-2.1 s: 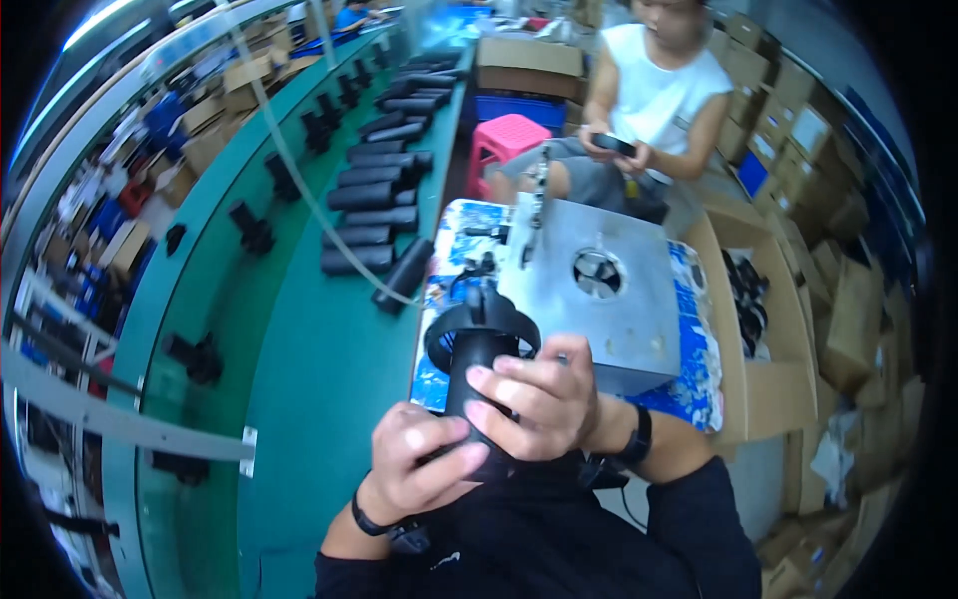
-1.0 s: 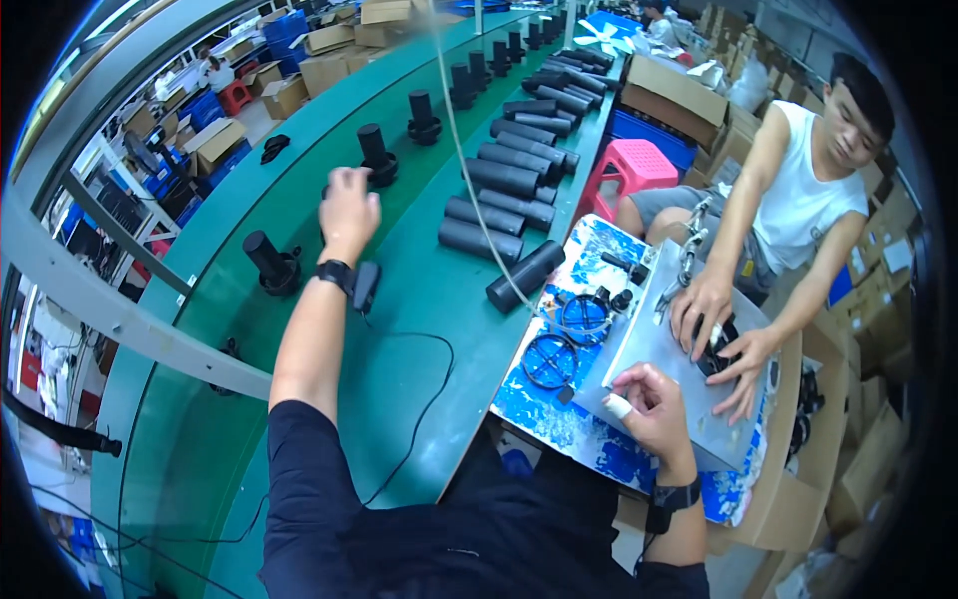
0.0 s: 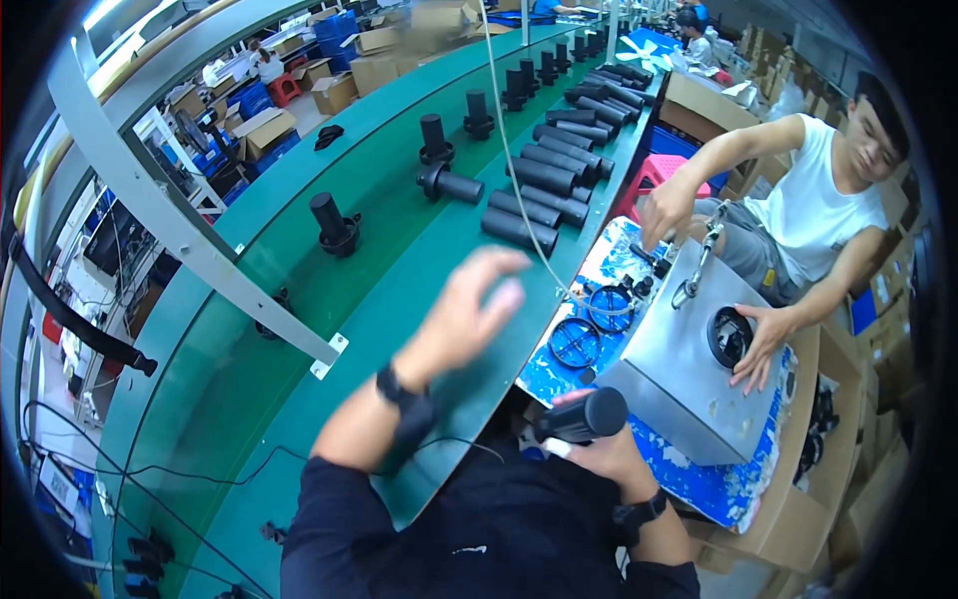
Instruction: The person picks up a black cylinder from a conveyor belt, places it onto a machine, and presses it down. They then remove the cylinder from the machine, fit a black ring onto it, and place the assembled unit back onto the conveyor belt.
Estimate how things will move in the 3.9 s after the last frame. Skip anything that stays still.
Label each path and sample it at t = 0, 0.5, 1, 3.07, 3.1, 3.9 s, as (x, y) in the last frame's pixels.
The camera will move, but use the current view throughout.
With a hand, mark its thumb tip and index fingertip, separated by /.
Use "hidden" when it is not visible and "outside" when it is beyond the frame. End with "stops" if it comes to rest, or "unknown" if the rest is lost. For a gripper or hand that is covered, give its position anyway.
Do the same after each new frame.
black cylinder with ring: (449, 184) (445, 180) (413, 177) (503, 151) stops
black cylinder: (581, 418) (617, 470) (610, 460) (748, 322) stops
left hand: (520, 305)/(524, 266) (461, 195)/(478, 168) (415, 166)/(388, 155) (541, 364)/(553, 362) (542, 364)/(553, 362) (630, 280)/(631, 273)
right hand: (547, 452)/(563, 404) (579, 496)/(600, 457) (576, 485)/(597, 442) (736, 321)/(771, 306) (735, 321)/(770, 306) (738, 336)/(762, 301)

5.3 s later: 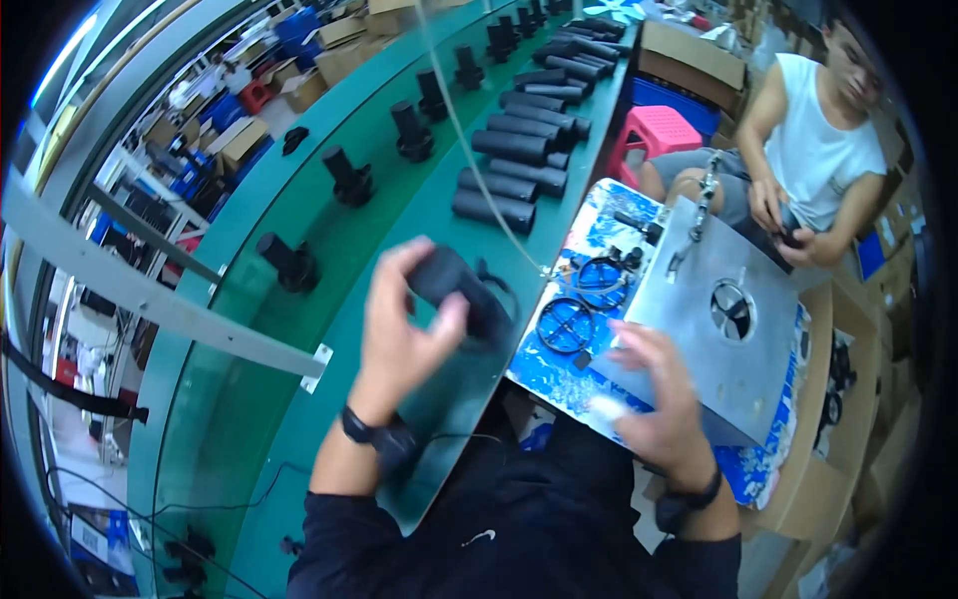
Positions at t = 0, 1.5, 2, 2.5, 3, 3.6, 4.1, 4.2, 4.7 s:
black cylinder: (461, 295) (378, 186) stops
black cylinder: (494, 211) (494, 335) (665, 440) (662, 442) (782, 292) (757, 287) (760, 290) stops
left hand: (463, 301)/(430, 242) (500, 332)/(494, 252) (531, 335)/(540, 319) (508, 311)/(519, 301) (511, 312)/(520, 302) (507, 312)/(516, 302) (544, 307)/(552, 295) (581, 281)/(586, 270) (638, 213)/(626, 209)
right hand: (599, 396)/(623, 337) (564, 407)/(584, 348) (653, 445)/(659, 408) (662, 442)/(672, 409) (776, 283)/(791, 273) (733, 292)/(770, 267) (732, 303)/(762, 276) stops

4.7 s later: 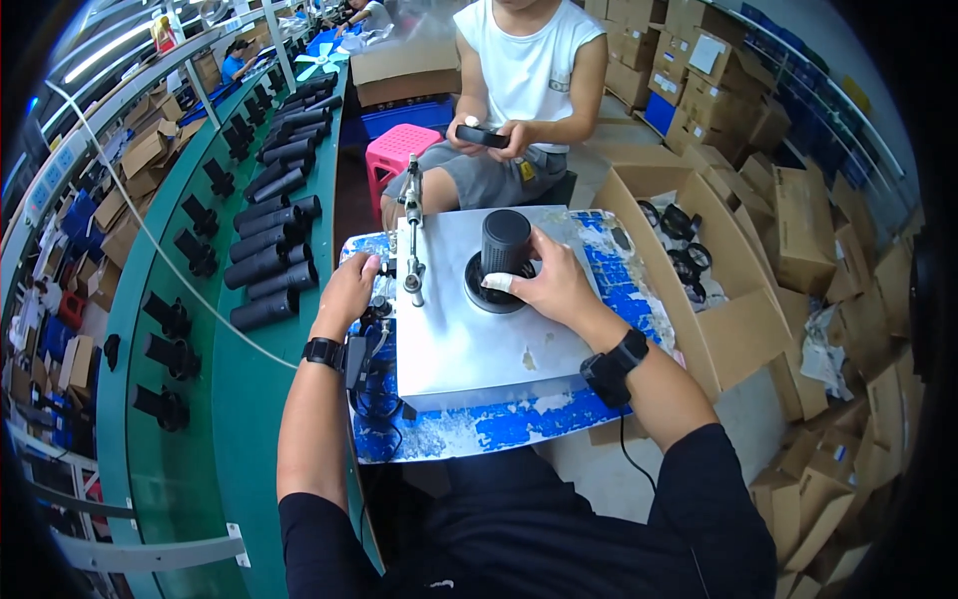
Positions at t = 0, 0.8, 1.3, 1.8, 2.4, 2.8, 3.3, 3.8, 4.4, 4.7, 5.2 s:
black cylinder: (504, 253) (420, 407) (367, 476) (141, 455) (146, 432) stops
black cylinder: (265, 310) (265, 310) (265, 310) (265, 310) (261, 310) (252, 397) (364, 426) (455, 366) (506, 288) (526, 241) (502, 247)
left hand: (375, 259)/(369, 259) (388, 511)/(354, 501) (387, 518)/(382, 519) (155, 427)/(136, 426) (249, 321)/(241, 298) (254, 402)/(225, 370) (325, 410)/(310, 358) (376, 414)/(374, 408) (371, 417)/(371, 412) stops
right hand: (493, 281)/(510, 237) (437, 439)/(419, 405) (399, 490)/(386, 488) (454, 400)/(451, 381) (445, 413)/(441, 393) (445, 416)/(442, 396) (380, 437)/(368, 385) (466, 373)/(450, 328) (510, 291)/(499, 260) (521, 229)/(535, 207) (490, 264)/(520, 221)

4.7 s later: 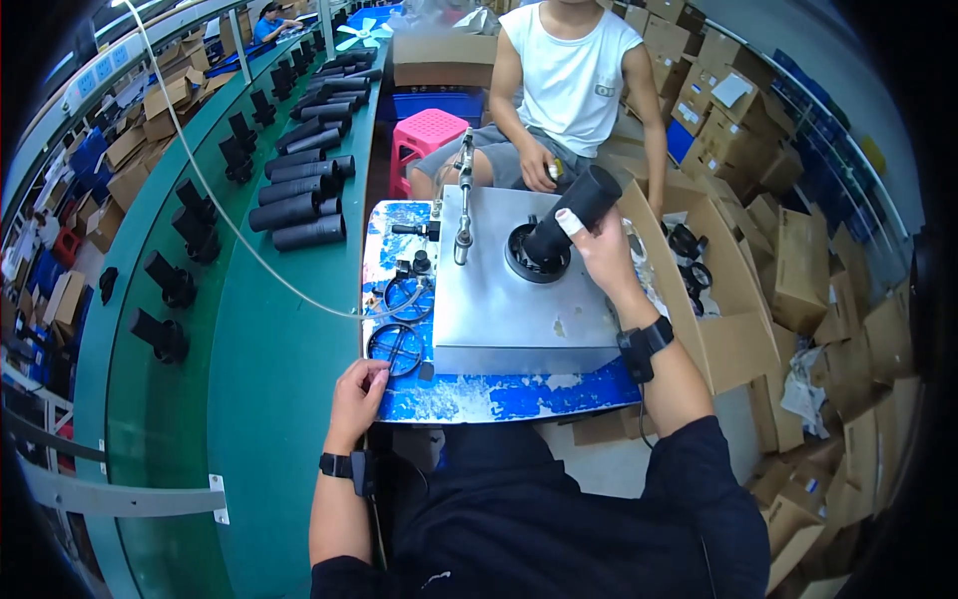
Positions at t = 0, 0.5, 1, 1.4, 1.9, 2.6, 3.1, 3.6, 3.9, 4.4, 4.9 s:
black cylinder: (567, 219) (543, 222) (549, 228) (550, 224) (546, 225) (470, 376) (286, 392) (156, 361) (160, 331) stops
black cylinder: (284, 213) (284, 213) (284, 213) (284, 213) (284, 213) (284, 213) (284, 213) (284, 213) (284, 213) (284, 212) (235, 324)
left hand: (385, 374)/(385, 369) (383, 376)/(384, 371) (382, 376)/(383, 370) (391, 267)/(386, 259) (407, 229)/(395, 228) (437, 460)/(416, 454) (328, 414)/(277, 397) (154, 345)/(134, 347) (267, 283)/(259, 258) (303, 228)/(298, 193) (258, 334)/(243, 299)
right hand: (565, 206)/(577, 192) (530, 235)/(560, 203) (542, 256)/(539, 215) (535, 249)/(546, 212) (532, 249)/(549, 217) (477, 396)/(472, 379) (441, 383)/(440, 361) (468, 374)/(465, 350) (464, 376)/(462, 351) (458, 376)/(457, 350) (457, 371)/(458, 344)

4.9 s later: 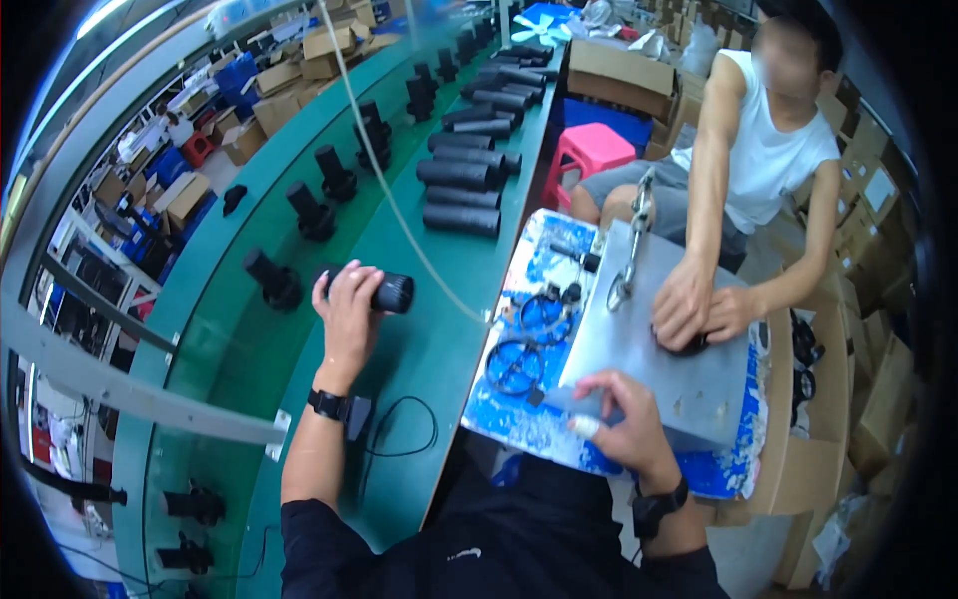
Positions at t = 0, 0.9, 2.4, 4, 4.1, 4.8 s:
black cylinder: (365, 288) (724, 299) (698, 300) (686, 301) (685, 301) (543, 447)
left hand: (384, 303)/(382, 267) (495, 381)/(496, 353) (519, 353)/(532, 339) (560, 258)/(551, 235) (558, 258)/(549, 233) (532, 526)/(534, 523)
right hand: (574, 416)/(584, 390) (720, 294)/(741, 269) (687, 327)/(695, 283) (674, 320)/(696, 282) (673, 319)/(695, 282) (543, 489)/(535, 494)

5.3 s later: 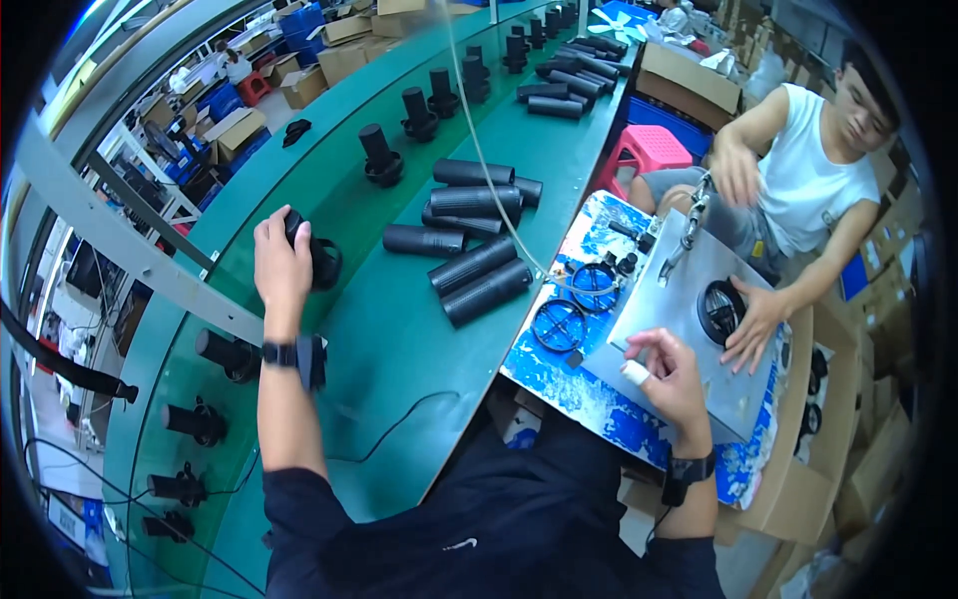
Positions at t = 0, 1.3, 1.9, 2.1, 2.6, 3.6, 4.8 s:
black cylinder: (307, 250) (336, 222) stops
black cylinder: (476, 202) (481, 299) (778, 304) (760, 297) (743, 293) (738, 299) (623, 396)
left hand: (304, 227)/(285, 206) (474, 292)/(467, 216) (566, 366)/(574, 334) (555, 359)/(564, 336) (553, 360)/(563, 342) (599, 284)/(603, 277) (582, 470)/(596, 461)
right hand: (624, 373)/(630, 344) (599, 373)/(611, 335) (773, 301)/(789, 290) (750, 288)/(773, 279) (719, 287)/(750, 282) (724, 306)/(751, 292) (611, 417)/(624, 418)

